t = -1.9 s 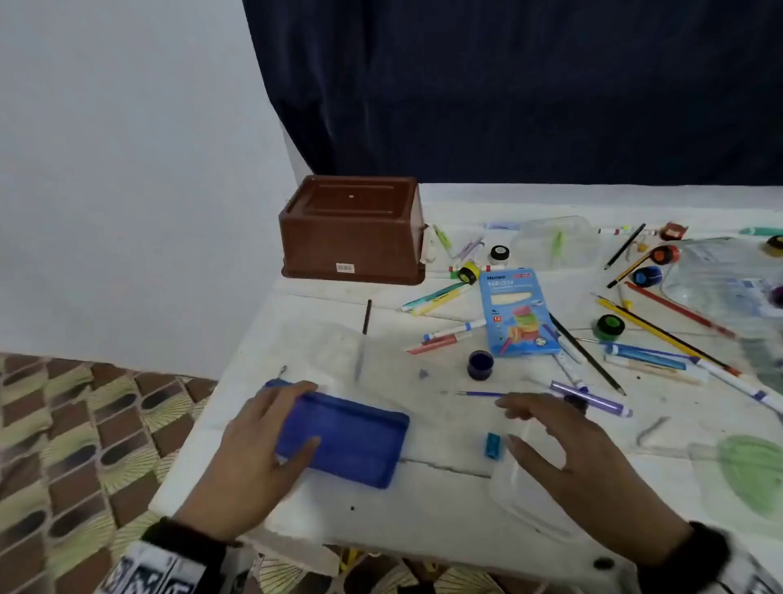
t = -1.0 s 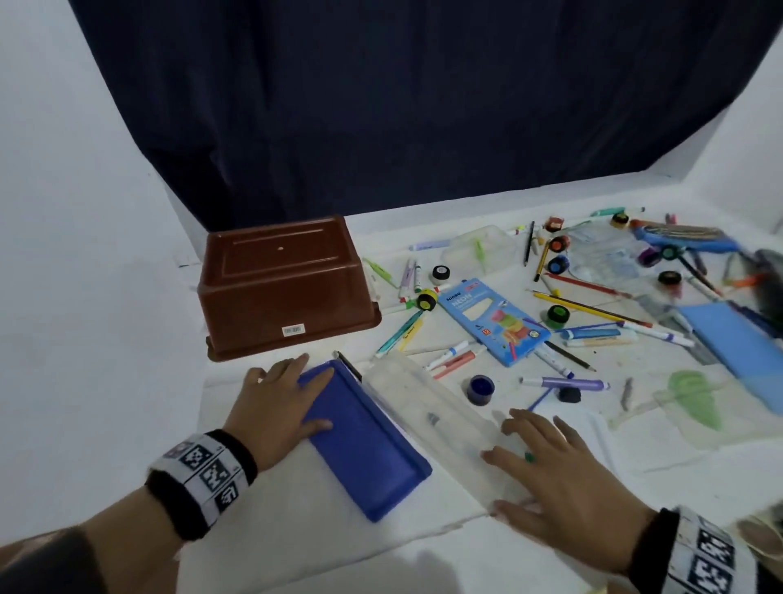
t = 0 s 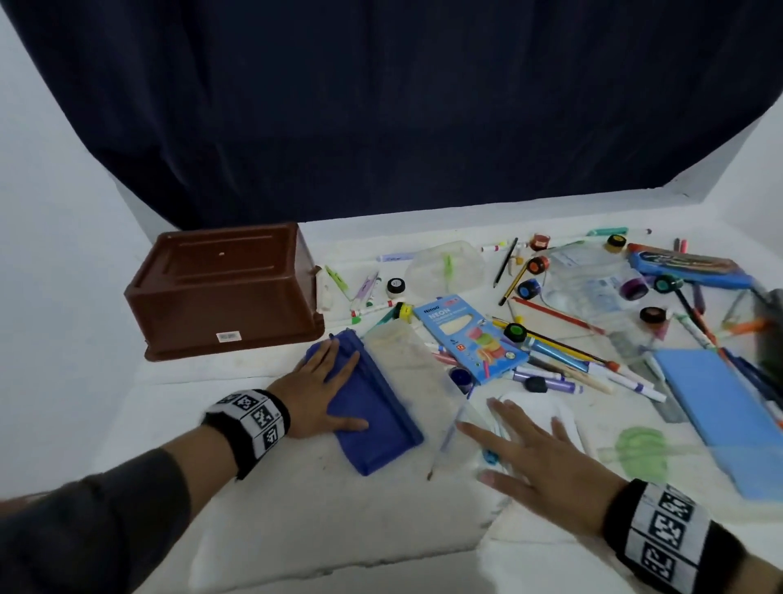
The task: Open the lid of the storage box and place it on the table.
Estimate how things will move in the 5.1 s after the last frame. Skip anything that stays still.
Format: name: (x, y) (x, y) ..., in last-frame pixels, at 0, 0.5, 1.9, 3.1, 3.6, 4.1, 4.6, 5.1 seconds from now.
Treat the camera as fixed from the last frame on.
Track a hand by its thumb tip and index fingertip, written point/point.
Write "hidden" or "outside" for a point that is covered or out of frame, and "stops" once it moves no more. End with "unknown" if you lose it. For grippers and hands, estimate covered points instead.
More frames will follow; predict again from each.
brown storage box: (226, 290) (226, 290) (239, 291) (214, 354) (228, 444) (232, 441) (225, 431) (225, 431)
dark blue plastic case: (365, 404) (388, 379) (389, 366) stops
clear plastic tray with clasp: (422, 389) (444, 373) (441, 363) stops
left hand: (368, 425)/(357, 349) (394, 399)/(388, 334) (135, 265)/(144, 250) (34, 392)/outside outside outside outside/(66, 522) (567, 459)/(572, 430)
right hand: (482, 474)/(463, 422) (485, 440)/(469, 398) (261, 255)/(276, 229) (260, 361)/(289, 298) (290, 456)/(309, 403) (299, 494)/(308, 432) (450, 513)/(471, 445) outside

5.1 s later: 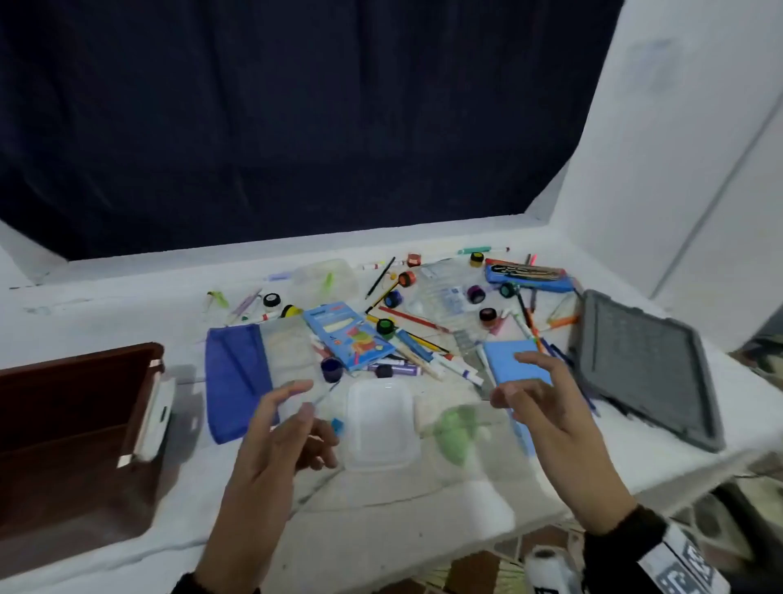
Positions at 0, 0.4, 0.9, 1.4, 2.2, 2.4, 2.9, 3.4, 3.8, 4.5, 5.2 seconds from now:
grey storage box lid: (645, 365) (645, 365) (645, 365) (653, 357) (622, 278) (590, 269) (468, 269) (242, 249) (68, 238) outside (25, 347)
left hand: (306, 410)/(319, 389) (466, 340)/(467, 325) (575, 336)/(567, 318) (613, 367)/(593, 339) (544, 256)/(534, 233) (518, 277)/(493, 239) (358, 311)/(360, 305) (7, 261)/(13, 227) outside outside outside
right hand: (514, 385)/(512, 360) (607, 332)/(609, 310) (634, 306)/(630, 288) (623, 326)/(610, 305) (637, 263)/(628, 237) (617, 253)/(609, 239) (539, 243)/(529, 230) (388, 247)/(368, 251) (235, 224)/(236, 189) (116, 253)/(129, 249) (131, 325)/(121, 323)

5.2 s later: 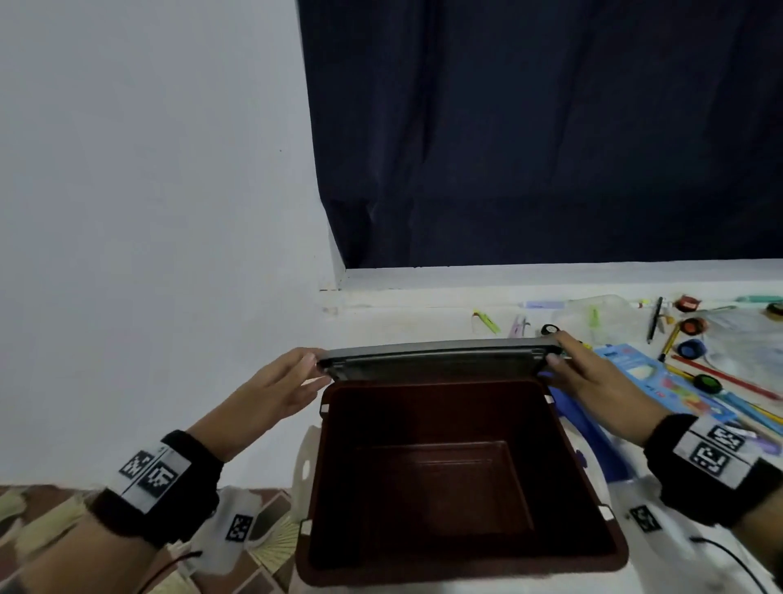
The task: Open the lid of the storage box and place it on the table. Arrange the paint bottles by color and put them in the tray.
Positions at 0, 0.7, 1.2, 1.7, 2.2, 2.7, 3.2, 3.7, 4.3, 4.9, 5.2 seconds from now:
grey storage box lid: (438, 361) (468, 369) stops
clear plastic tray with clasp: (626, 419) (626, 419) (626, 419) (626, 419) (631, 398) (673, 389) outside outside outside outside outside
left hand: (310, 358)/(337, 359) (465, 347)/(479, 300) outside (713, 447)/(645, 409) (719, 456)/(678, 416) (717, 413)/(716, 389) outside outside outside outside outside
right hand: (549, 358)/(531, 353) (642, 380)/(635, 323) outside outside outside outside outside outside outside outside outside

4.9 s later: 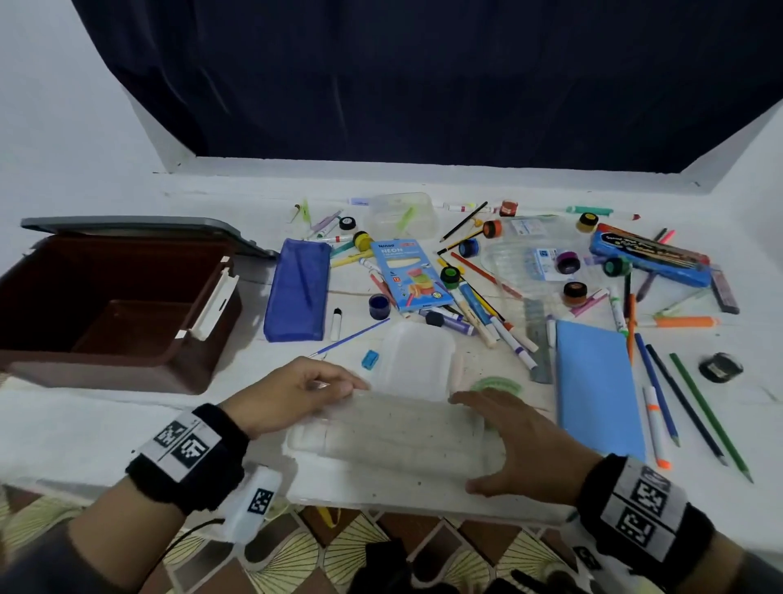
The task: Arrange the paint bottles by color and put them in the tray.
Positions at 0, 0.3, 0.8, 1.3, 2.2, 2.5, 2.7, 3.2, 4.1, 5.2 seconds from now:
clear plastic tray with clasp: (391, 431) (411, 436) (396, 444) (393, 439) (429, 359) (431, 349) (430, 349) (433, 346) (416, 338) (416, 338)
clear plastic tray half: (394, 447) (409, 444) (394, 450) (393, 447) (426, 369) (427, 359) (423, 360) (418, 357) hidden hidden
red-brown paint bottle: (575, 293) (575, 293) (575, 293) (575, 293) (575, 293) (575, 293) (575, 293) (575, 293) (581, 289) (555, 269)
black paint bottle: (721, 367) (721, 367) (721, 367) (721, 367) (721, 367) (721, 367) (721, 367) (721, 367) hidden (665, 302)
left hand: (352, 386)/(370, 388) (363, 464)/(381, 387) (307, 470)/(345, 398) (316, 464)/(346, 387) (368, 389)/(376, 341) (372, 382)/(378, 322) (365, 382)/(373, 326) (366, 379)/(375, 314) (614, 288)/(612, 273) (610, 270)/(596, 261)
right hand: (462, 489)/(447, 391) (464, 482)/(453, 394) (459, 500)/(448, 415) (452, 489)/(449, 401) (481, 387)/(479, 326) (480, 374)/(480, 312) (478, 375)/(477, 317) (480, 378)/(479, 313) (704, 332)/(707, 311) (670, 316)/(670, 296)

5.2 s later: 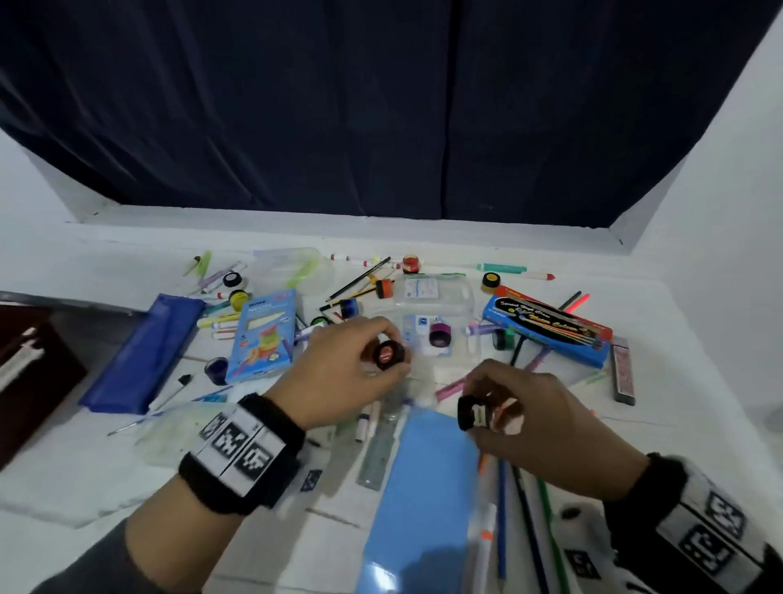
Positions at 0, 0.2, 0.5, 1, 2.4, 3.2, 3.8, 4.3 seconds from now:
red-brown paint bottle: (388, 354) (275, 364) (164, 387) (171, 433) (173, 438) (156, 438) stops
black paint bottle: (475, 413) (354, 390) (246, 385) (182, 419) (173, 440) stops
dark blue paint bottle: (218, 370) (218, 370) (218, 370) (218, 370) (218, 370) (218, 370) (241, 370) (180, 309)
left hand: (414, 368)/(403, 355) (282, 375)/(276, 362) (159, 396)/(155, 384) (155, 454)/(164, 421) (165, 453)/(183, 429) (192, 365)/(193, 355) (224, 373)/(225, 368) (160, 303)/(171, 291)
right hand: (471, 433)/(470, 408) (349, 408)/(354, 379) (246, 392)/(244, 368) (178, 435)/(185, 407) (162, 451)/(176, 437) (254, 360)/(258, 345) (277, 346)/(270, 331) (282, 349)/(266, 337)

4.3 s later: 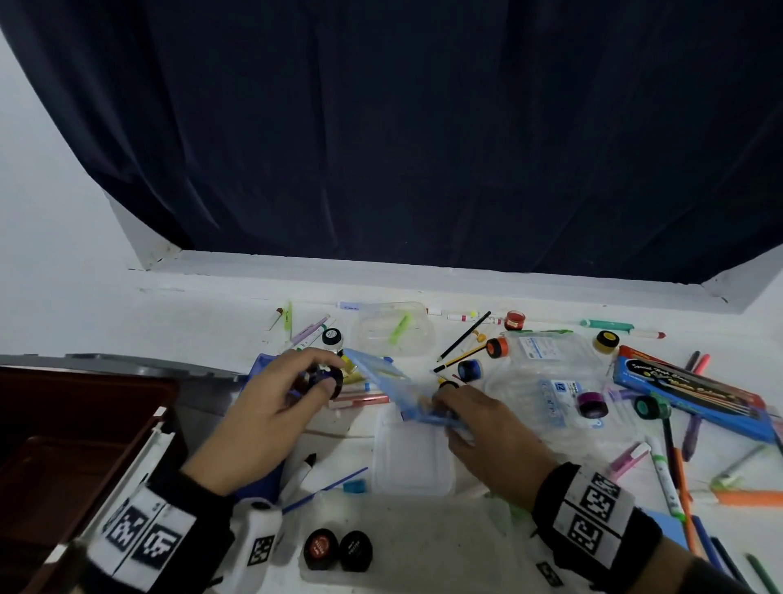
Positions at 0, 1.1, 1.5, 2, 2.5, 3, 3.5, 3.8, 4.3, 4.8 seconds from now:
blue neon pencil box: (401, 389) (361, 414) stops
dark blue paint bottle: (324, 381) (338, 413) (355, 453) (393, 545) (393, 552) (391, 549) (392, 553) (393, 553) (389, 551) hidden
green paint bottle: hidden (452, 381) (443, 458) (435, 555) (427, 558) (424, 556) (423, 558) (424, 557) (424, 554) hidden
left hand: (332, 381)/(348, 367) (346, 436)/(343, 409) (367, 482)/(366, 433) (414, 578)/(414, 529) (405, 571)/(417, 525) (400, 572)/(413, 530) (394, 565)/(410, 529) (394, 565)/(410, 524) (316, 374)/(328, 371) (323, 339)/(339, 320)
right hand: (446, 428)/(432, 415) (459, 389)/(439, 366) (436, 474)/(432, 452) (424, 566)/(428, 546) (429, 578)/(416, 545) (419, 577)/(416, 546) (414, 585)/(416, 547) (413, 572)/(413, 542) (398, 417)/(395, 409) (348, 335)/(346, 333)

